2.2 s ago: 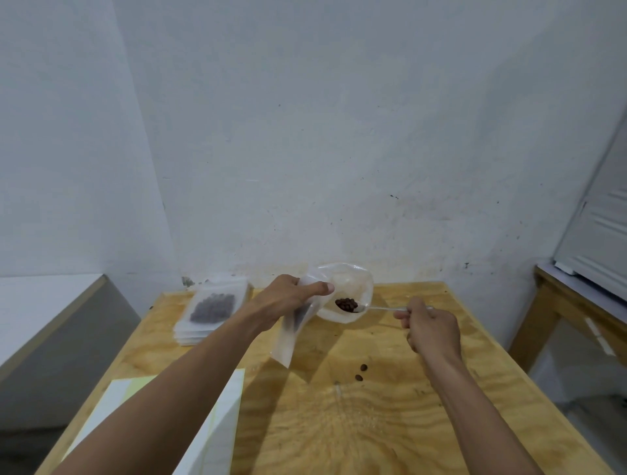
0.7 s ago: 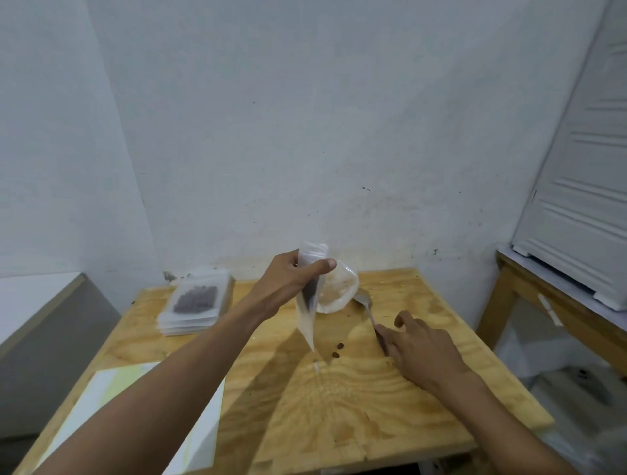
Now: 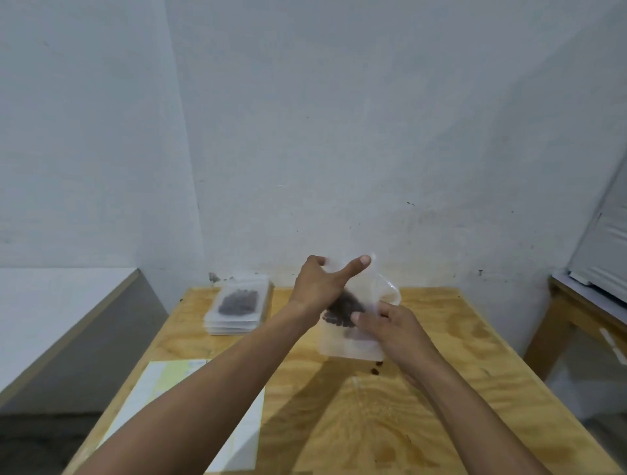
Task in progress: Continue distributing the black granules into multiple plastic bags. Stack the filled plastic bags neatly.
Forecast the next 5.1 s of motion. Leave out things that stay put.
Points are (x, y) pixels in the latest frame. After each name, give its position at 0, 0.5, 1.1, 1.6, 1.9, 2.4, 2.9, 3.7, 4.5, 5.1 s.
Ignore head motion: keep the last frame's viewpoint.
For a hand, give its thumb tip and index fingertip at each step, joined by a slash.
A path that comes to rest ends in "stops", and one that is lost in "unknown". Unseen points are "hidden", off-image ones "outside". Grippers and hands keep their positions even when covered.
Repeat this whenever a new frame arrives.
plastic bag of black granules: (349, 309) (332, 326) (300, 319) (286, 292) (251, 285) (152, 307) (147, 322) (271, 298) (300, 297) (320, 292)
small white label: hidden hidden hidden hidden hidden hidden (194, 361) (277, 268) (301, 266) (319, 264)
left hand: (364, 253)/(332, 259) (336, 265)/(332, 286) (303, 259)/(297, 284) (276, 239)/(259, 263) (242, 258)/(236, 260) (136, 279)/(137, 280) (131, 290)/(134, 292) (259, 258)/(265, 264) (296, 268)/(293, 269) (311, 266)/(307, 264)
right hand: (353, 313)/(346, 310) (352, 278)/(359, 266) (335, 283)/(339, 302) (297, 290)/(296, 290) (268, 291)/(276, 287) (218, 358)/(218, 363) (213, 351)/(212, 360) (285, 262)/(286, 256) (304, 260)/(336, 241) (329, 268)/(344, 249)

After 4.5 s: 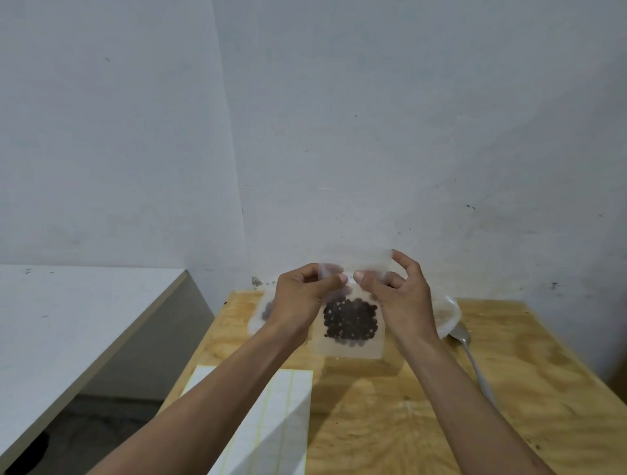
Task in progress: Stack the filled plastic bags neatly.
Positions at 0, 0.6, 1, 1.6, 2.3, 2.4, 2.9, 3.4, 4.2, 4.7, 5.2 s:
plastic bag of black granules: (351, 311) (372, 307) (511, 318) (517, 327) (517, 333) stops
plastic bag of black granules: (266, 309) (266, 309) (266, 309) (266, 309) (266, 309) (266, 309) (293, 306) (229, 299) (213, 325) (281, 323) (298, 324)
small white label: (350, 277) (369, 275) (503, 291) (512, 311) (504, 312) stops
small white label: hidden hidden hidden hidden hidden hidden hidden hidden (230, 352) (279, 289) (297, 289)
left hand: (346, 280)/(343, 282) (361, 277)/(357, 275) (498, 330)/(466, 281) (522, 355)/(504, 321) (435, 259)/(444, 238) (378, 250)/(384, 231) (284, 304)/(268, 296) (220, 275)/(206, 292) (193, 293)/(206, 301) (262, 278)/(277, 291) (290, 290)/(294, 299)
right hand: (354, 271)/(389, 250) (382, 281)/(397, 260) (524, 306)/(542, 293) (532, 332)/(525, 315) (485, 238)/(474, 228) (433, 242)/(421, 236) (305, 308)/(313, 310) (266, 329)/(266, 320) (247, 346)/(245, 370) (291, 280)/(294, 283) (304, 281)/(318, 274)

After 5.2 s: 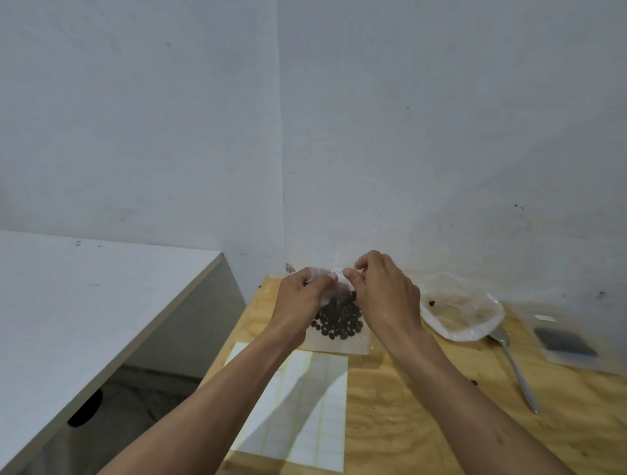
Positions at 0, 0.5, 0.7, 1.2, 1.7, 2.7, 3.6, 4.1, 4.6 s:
plastic bag of black granules: (339, 309) (364, 314) (382, 313) (561, 302) (562, 330) (541, 327) stops
plastic bag of black granules: (315, 297) (315, 297) (315, 297) (315, 297) (315, 297) (315, 297) (292, 286) (256, 294) (268, 304)
small white label: (340, 275) (366, 278) (393, 277) (581, 271) (570, 305) hidden hidden hidden hidden
left hand: (334, 275)/(337, 284) (357, 280)/(359, 294) (375, 276)/(377, 291) (554, 315)/(515, 279) (565, 352)/(550, 346) (422, 235)/(421, 226) (286, 266)/(282, 279) (246, 275)/(248, 281) (249, 275)/(263, 280)
right hand: (349, 268)/(361, 262) (367, 276)/(394, 259) (396, 279)/(412, 258) (579, 311)/(600, 295) (588, 340)/(588, 346) (469, 248)/(468, 235) (309, 296)/(315, 287) (287, 366)/(291, 379) (295, 324)/(299, 348)

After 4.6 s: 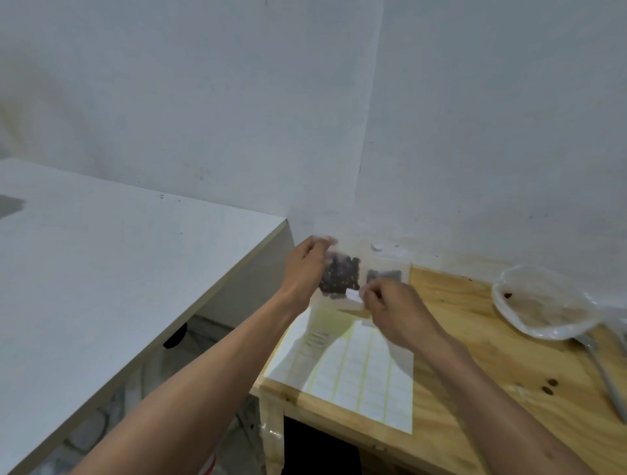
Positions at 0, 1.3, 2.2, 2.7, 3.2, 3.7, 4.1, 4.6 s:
plastic bag of black granules: (339, 270) (445, 293) outside outside stops
plastic bag of black granules: (384, 275) (384, 275) (384, 275) (384, 275) (384, 275) (387, 272) (335, 255) (316, 262)
small white label: (354, 295) (452, 259) outside outside stops
left hand: (329, 238)/(340, 245) (454, 257)/(462, 273) outside outside (445, 231)/(432, 226) (372, 274)/(368, 275) (336, 233)/(329, 247) (311, 241)/(309, 244)
right hand: (369, 291)/(373, 314) (472, 255)/(503, 239) outside outside (510, 252)/(505, 251) (400, 281)/(402, 294) (355, 286)/(365, 286) (337, 336)/(343, 341)

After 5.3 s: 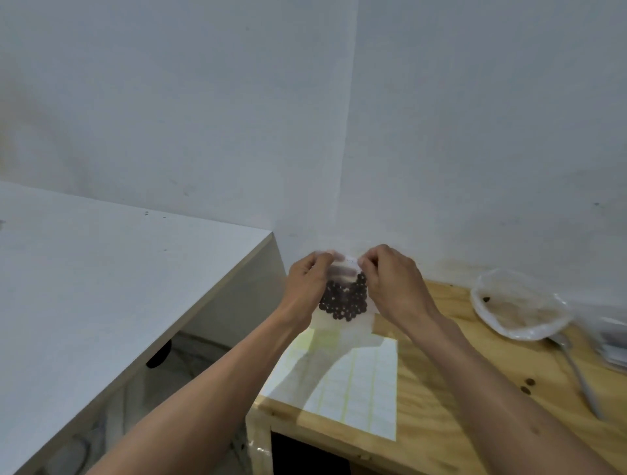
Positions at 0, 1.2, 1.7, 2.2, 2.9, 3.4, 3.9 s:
plastic bag of black granules: (344, 291) (439, 304) (586, 286) outside outside stops
small white label: (351, 261) (449, 270) (600, 252) outside outside outside outside
left hand: (333, 255)/(344, 261) (440, 267)/(443, 281) (580, 276)/(547, 258) outside outside/(614, 270) (412, 258)/(403, 260) (356, 290)/(341, 275)
right hand: (365, 256)/(363, 264) (453, 270)/(484, 252) (607, 299)/outside outside outside (460, 257)/(457, 260) (385, 300)/(389, 302)

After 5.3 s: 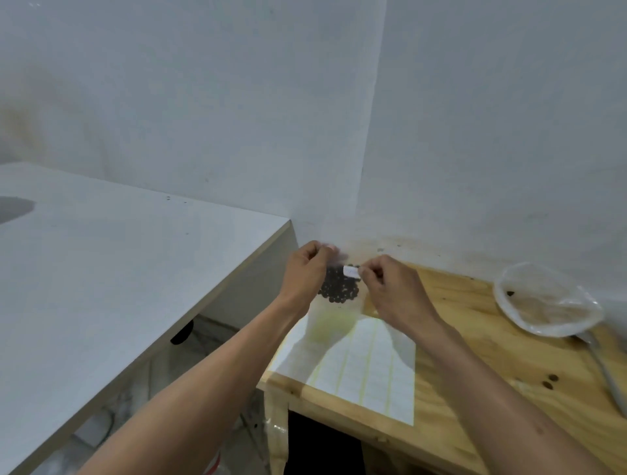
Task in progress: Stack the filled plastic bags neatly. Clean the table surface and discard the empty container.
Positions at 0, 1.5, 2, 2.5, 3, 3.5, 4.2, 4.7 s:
plastic bag of black granules: (339, 279) (480, 286) outside outside outside stops
small white label: (352, 271) (491, 254) outside outside hidden hidden outside outside
left hand: (333, 248)/(339, 256) (476, 250)/(475, 261) outside/(582, 243) outside outside (544, 251)/(522, 233) (487, 322)/(458, 300) (494, 321)/(465, 278)
right hand: (364, 265)/(361, 276) (492, 253)/(526, 238) outside outside outside (607, 295)/(604, 283) (571, 366)/(549, 356) (547, 388)/(547, 381)

